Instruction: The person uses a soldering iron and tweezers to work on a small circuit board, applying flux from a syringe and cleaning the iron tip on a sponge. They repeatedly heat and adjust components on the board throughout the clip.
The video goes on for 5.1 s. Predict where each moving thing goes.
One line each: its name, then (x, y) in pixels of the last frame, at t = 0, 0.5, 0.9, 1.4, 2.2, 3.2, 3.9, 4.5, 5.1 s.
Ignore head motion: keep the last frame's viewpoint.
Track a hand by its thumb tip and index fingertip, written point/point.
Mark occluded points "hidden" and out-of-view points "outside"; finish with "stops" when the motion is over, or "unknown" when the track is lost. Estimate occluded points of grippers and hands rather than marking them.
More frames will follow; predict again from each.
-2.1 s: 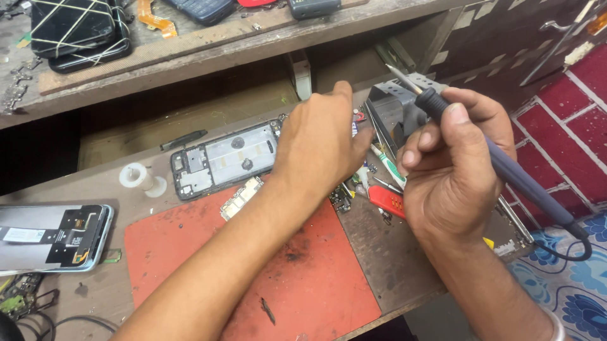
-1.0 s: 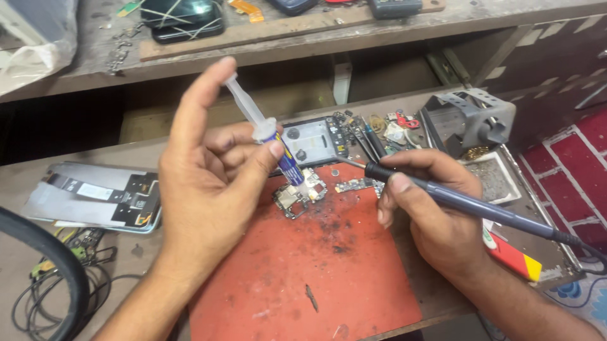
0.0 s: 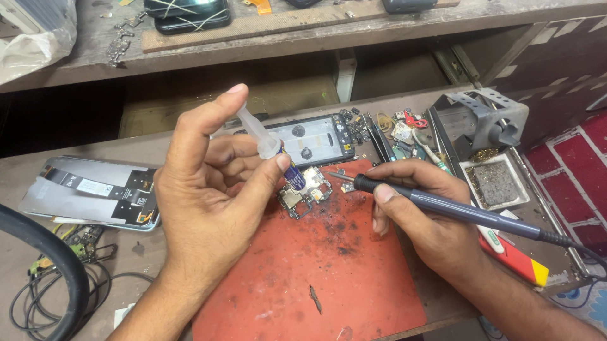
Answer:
blue-grey soldering iron: (446, 206) (449, 205) (526, 180) (589, 190) (557, 185) (439, 217) (430, 221) (421, 225) (422, 225)
flux paste syringe: (275, 153) (273, 154) (317, 114) (364, 127) (412, 140) stops
black tweezers: (378, 142) (378, 142) (378, 142) hidden hidden (275, 158) (279, 161) stops
left hand: (280, 160)/(239, 91) (279, 157)/(236, 85) (319, 134)/(302, 47) (421, 148)/(448, 152) (378, 156)/(387, 151) (293, 172)/(288, 168) (297, 177)/(285, 184) (294, 176)/(291, 170) (293, 176)/(290, 172)
right hand: (383, 193)/(371, 180) (390, 191)/(378, 177) (502, 148)/(485, 131) (577, 135)/(556, 122) (511, 148)/(513, 128) (367, 214)/(365, 199) (360, 215)/(359, 206) (354, 218)/(353, 206) (355, 219)/(354, 205)

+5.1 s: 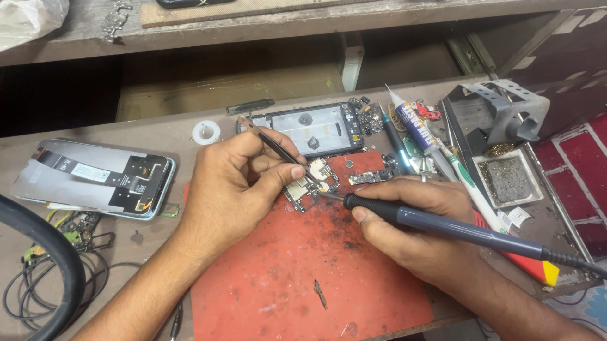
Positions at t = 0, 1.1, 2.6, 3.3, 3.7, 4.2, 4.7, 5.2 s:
blue-grey soldering iron: (432, 221) (432, 221) (428, 222) (433, 222) (428, 243) (428, 244) (432, 222) (433, 210)

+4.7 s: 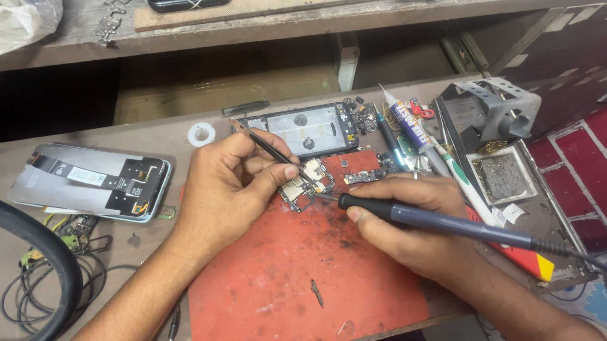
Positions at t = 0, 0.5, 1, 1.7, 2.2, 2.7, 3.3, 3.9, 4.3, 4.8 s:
blue-grey soldering iron: (425, 219) (425, 206) (424, 207) (426, 207) (423, 208) (425, 209) (426, 211) stops

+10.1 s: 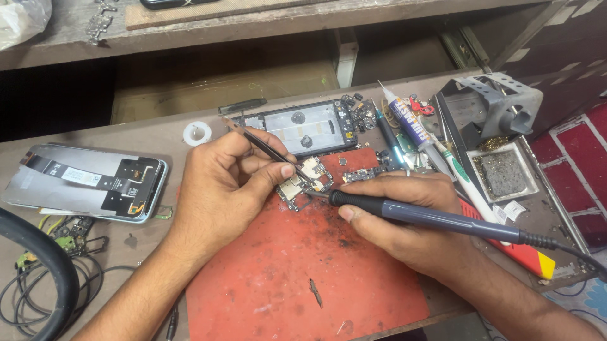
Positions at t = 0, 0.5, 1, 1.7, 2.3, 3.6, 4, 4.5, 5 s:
blue-grey soldering iron: (414, 214) (408, 223) (404, 222) (405, 220) (408, 218) (406, 218) (408, 217) (408, 217) (417, 211)
right hand: (346, 212)/(345, 193) (340, 223)/(336, 198) (338, 225)/(334, 200) (339, 223)/(335, 199) (341, 222)/(336, 197) (340, 221)/(334, 199) (341, 222)/(335, 199) (343, 217)/(340, 194) (351, 210)/(347, 191)

